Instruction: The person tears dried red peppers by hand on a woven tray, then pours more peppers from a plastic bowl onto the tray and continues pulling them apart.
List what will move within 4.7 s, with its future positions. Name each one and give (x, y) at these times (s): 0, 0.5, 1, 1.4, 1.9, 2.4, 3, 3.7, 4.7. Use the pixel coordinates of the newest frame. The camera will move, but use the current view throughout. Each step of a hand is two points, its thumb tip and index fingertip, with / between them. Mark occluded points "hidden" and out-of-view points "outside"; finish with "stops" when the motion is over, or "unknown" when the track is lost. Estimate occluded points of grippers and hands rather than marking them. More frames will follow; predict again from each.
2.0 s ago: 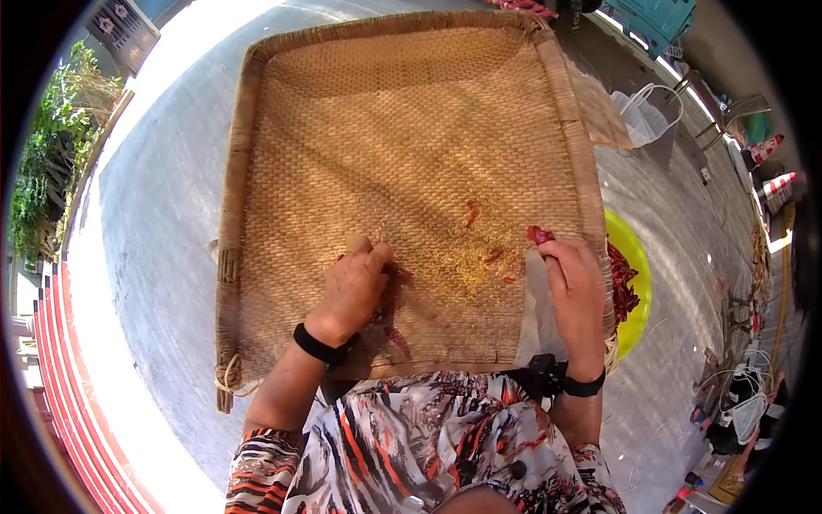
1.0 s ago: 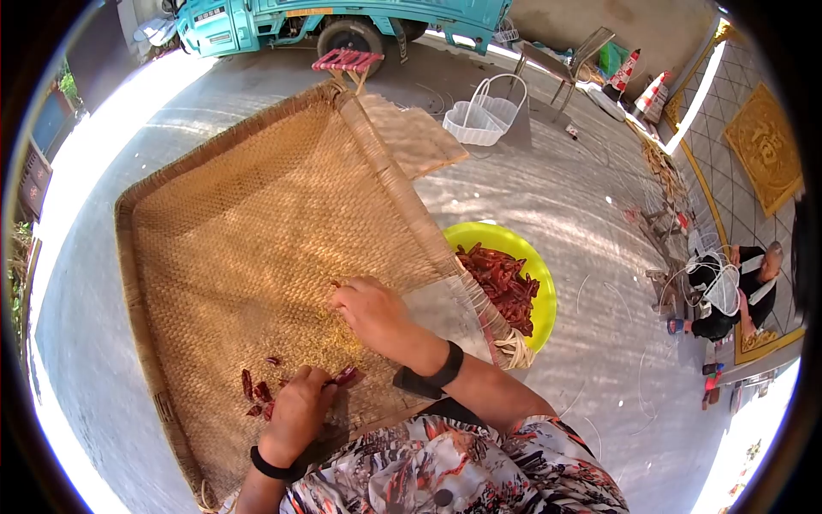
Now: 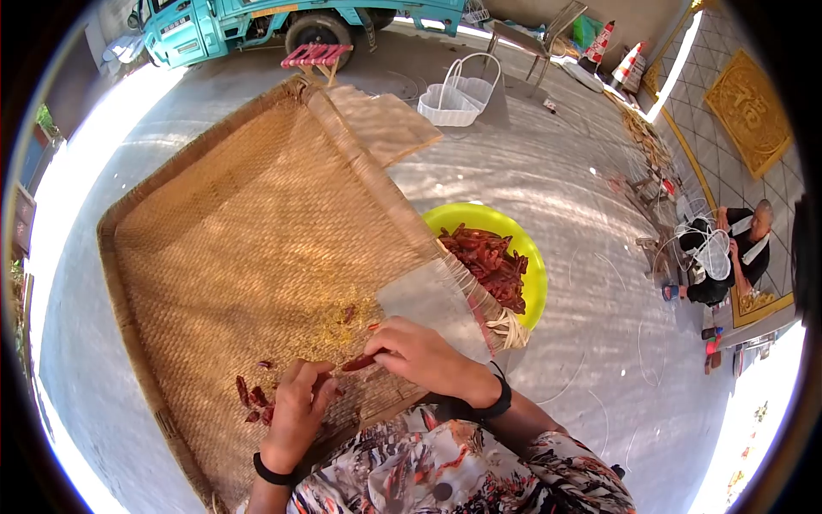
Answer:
left hand: (333, 385)/(330, 372) (275, 426)/(256, 375) (294, 403)/(288, 384) (320, 392)/(312, 374) (315, 386)/(307, 363) (335, 381)/(323, 361) (328, 389)/(326, 368) (338, 382)/(332, 358) (310, 379)/(304, 366)
right hand: (380, 354)/(372, 346) (454, 286)/(457, 263) (348, 368)/(339, 355) (337, 368)/(332, 354) (473, 278)/(481, 259) (349, 369)/(338, 354) (441, 298)/(444, 273) (349, 366)/(341, 353) (368, 347)/(359, 332)

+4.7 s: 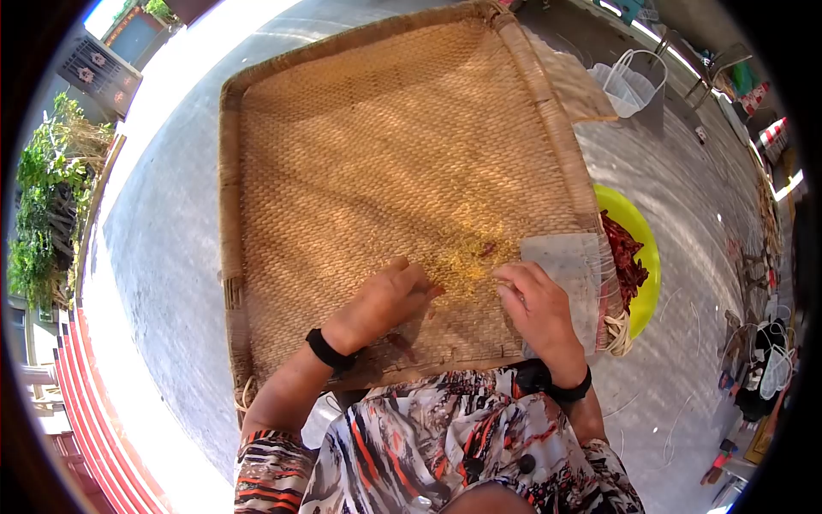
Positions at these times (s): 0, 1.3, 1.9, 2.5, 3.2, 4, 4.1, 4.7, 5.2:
small dark pepper scrap: (487, 248) (483, 252) (488, 249) (503, 266) (634, 243) hidden hidden hidden hidden
thin dried red pepper piece: (401, 343) (401, 343) (401, 343) (401, 343) (401, 343) (450, 296) (468, 282) hidden hidden
left hand: (421, 300)/(421, 285) (396, 328)/(400, 319) (393, 335)/(400, 323) (403, 347)/(408, 334) (393, 296)/(394, 290) (443, 315)/(441, 295) (436, 316)/(435, 296) (430, 314)/(437, 295) (406, 327)/(416, 303)
right hand: (503, 291)/(501, 272) (491, 261)/(490, 248) (507, 267)/(509, 262) (510, 271)/(514, 267) (634, 250)/(640, 240) (460, 294)/(460, 285) (482, 285)/(483, 275) (517, 295)/(520, 269) (569, 263)/(568, 243)

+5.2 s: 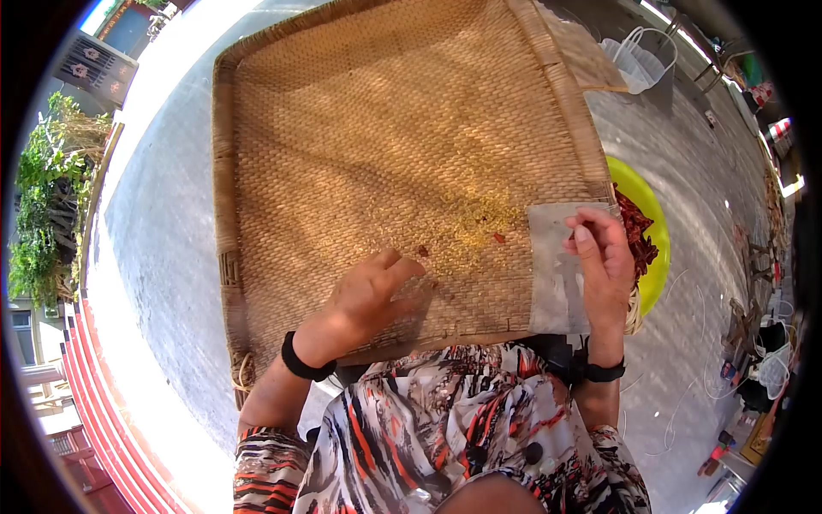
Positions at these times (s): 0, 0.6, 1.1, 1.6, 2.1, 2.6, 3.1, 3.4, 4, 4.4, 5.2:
yellow-green plastic bowl: (640, 234) (640, 234) (640, 234) (640, 234) (633, 234) (670, 234) (727, 168) (615, 136) (503, 89) outside (660, 242)
large woven tray: (408, 170) (408, 170) (408, 170) (408, 170) (408, 170) (408, 170) (404, 153) (402, 147) (382, 166) (406, 167) (420, 198)
heap of dried red peppers: (637, 234) (637, 234) (637, 234) (637, 234) (637, 234) (668, 242) (733, 184) (616, 134) (471, 143) (433, 199) (433, 199)
left hand: (405, 298)/(417, 273) (431, 287)/(435, 274) (481, 295)/(476, 267) (430, 291)/(436, 244) (431, 288)/(437, 245) (327, 290)/(303, 239) (232, 238)/(224, 247) (228, 241)/(218, 245) (246, 240)/(235, 244) (256, 240)/(242, 242) (329, 318)/(328, 296)
right hand: (579, 232)/(578, 211) (608, 239)/(618, 214) (494, 256)/(468, 253) (653, 239)/(679, 219) (629, 297)/(618, 288) (663, 300)/(664, 287) (724, 283)/(728, 254) (667, 263)/(666, 225) (623, 224)/(660, 161) (674, 194)/(729, 159) (658, 295)/(657, 282)

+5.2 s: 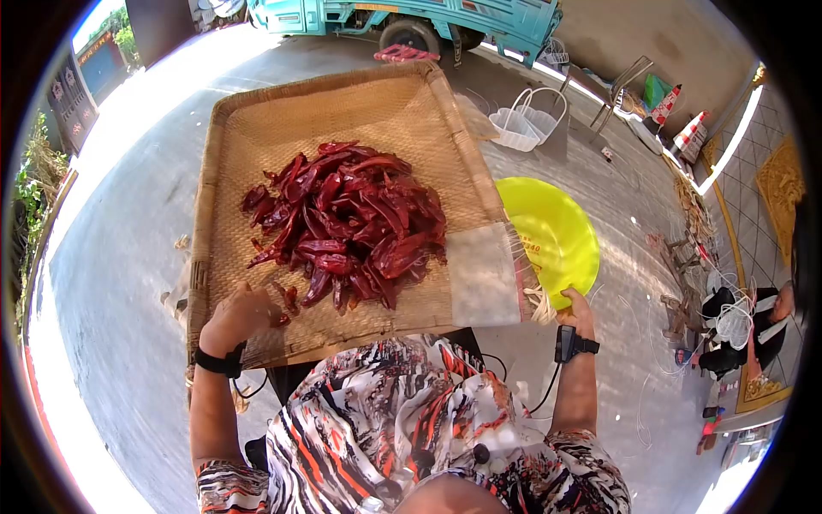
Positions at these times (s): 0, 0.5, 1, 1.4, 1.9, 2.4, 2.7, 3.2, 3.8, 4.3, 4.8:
yellow-green plastic bowl: (547, 242) (535, 249) (509, 248) stops
small dried red pepper: (288, 298) (286, 309) (398, 269) (499, 232) hidden hidden hidden hidden hidden hidden hidden
dried red pepper: hidden hidden hidden (404, 256) (431, 262) (533, 243) hidden hidden hidden hidden hidden
dried red pepper: hidden hidden hidden hidden hidden hidden (339, 250) (472, 234) (518, 260) hidden hidden
left hand: (266, 324)/(266, 305) (269, 327)/(270, 320) (360, 305)/(360, 289) (390, 274)/(392, 257) (410, 281)/(421, 266) (310, 249)/(317, 233) (324, 250)/(328, 239) (332, 269)/(333, 254) (352, 295)/(373, 236) (370, 249)/(369, 220) (385, 251)/(380, 245)
right hand: (562, 288)/(560, 281) (546, 296)/(536, 290) (462, 273)/(451, 254) (495, 240)/(498, 225) (445, 275)/(443, 245) (536, 245)/(550, 227) (452, 268)/(456, 239) (496, 241)/(498, 226) (436, 273)/(438, 242) (536, 231)/(539, 223) (489, 258)/(497, 234)

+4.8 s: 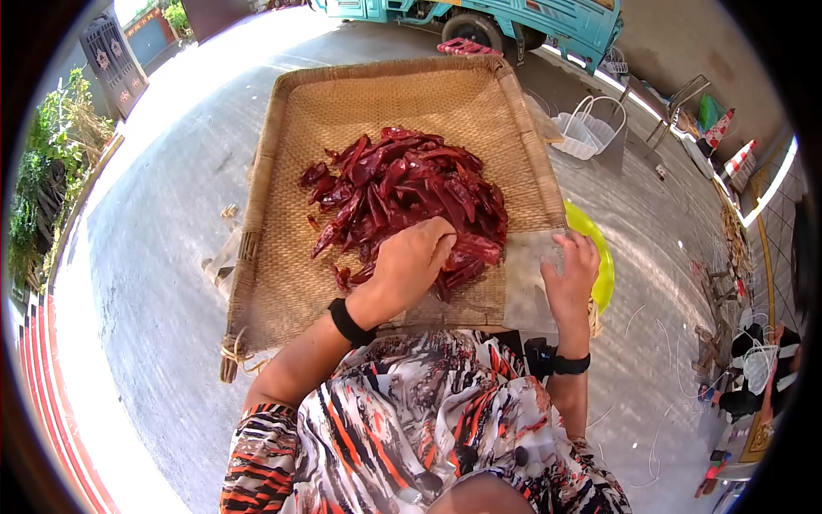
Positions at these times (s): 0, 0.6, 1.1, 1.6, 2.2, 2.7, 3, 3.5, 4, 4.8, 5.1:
dried red pepper: (475, 248) (496, 261) hidden hidden hidden hidden hidden hidden hidden hidden hidden
dried red pepper: hidden hidden (465, 262) (486, 270) hidden hidden hidden hidden hidden hidden hidden
dried red pepper: hidden (475, 289) (475, 289) (481, 284) (488, 279) (593, 251) hidden hidden hidden hidden hidden
dried red pepper: hidden hidden hidden hidden hidden hidden (467, 243) (594, 231) hidden hidden hidden
broad dried red pepper: hidden hidden hidden hidden hidden hidden hidden hidden hidden (479, 266) (527, 231)
left hand: (451, 242)/(445, 236) (470, 257)/(465, 254) (448, 266)/(450, 251) (469, 269)/(470, 252) (469, 284)/(474, 271) (387, 224)/(395, 206) (439, 248)/(438, 239) (424, 217)/(437, 188) (460, 260)/(471, 240) (474, 268)/(486, 259) (441, 258)/(448, 235)
right hand: (547, 262)/(557, 239) (508, 264)/(504, 250) (591, 249)/(601, 236) (492, 281)/(491, 273) (510, 278)/(511, 261) (597, 250)/(610, 237) (506, 265)/(509, 242) (597, 246)/(612, 233) (490, 274)/(494, 245) (495, 277)/(492, 248) (537, 254)/(527, 253)

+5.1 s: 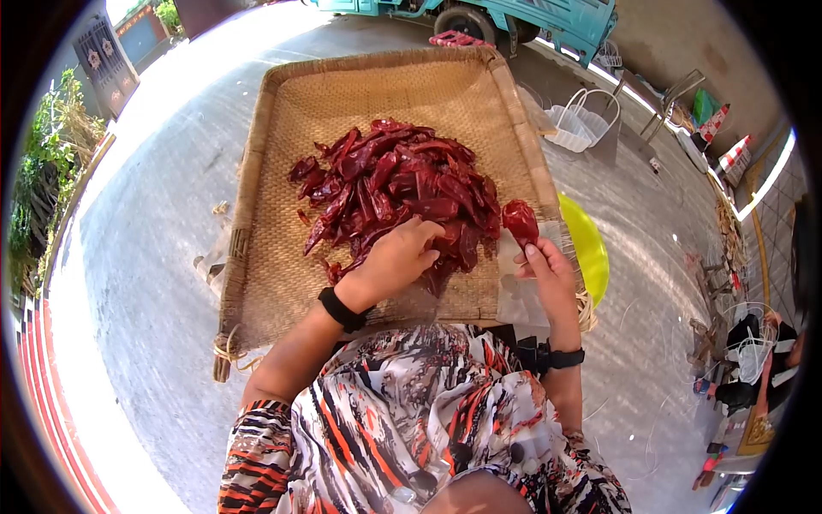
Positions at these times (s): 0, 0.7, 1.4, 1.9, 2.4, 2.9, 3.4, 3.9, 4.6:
dried red pepper: hidden hidden hidden (464, 283) (469, 281) (498, 260) hidden hidden hidden
long dried red pepper: hidden hidden hidden hidden hidden hidden (446, 217) (517, 240) hidden
dried red pepper: hidden hidden hidden hidden hidden hidden hidden (445, 243) (467, 267)
left hand: (433, 251)/(440, 228) (448, 270)/(445, 261) (439, 255)/(452, 239) (459, 262)/(469, 254) (459, 297)/(474, 289) (458, 245)/(463, 230) (428, 229)/(432, 217) (416, 258)/(429, 248) (460, 270)/(468, 261)
right hand: (530, 247)/(520, 245) (480, 268)/(472, 259) (568, 245)/(576, 229) (487, 269)/(484, 251) (547, 249)/(541, 235) (498, 265)/(491, 257) (561, 247)/(571, 228) (524, 247)/(523, 230) (466, 292)/(457, 281)

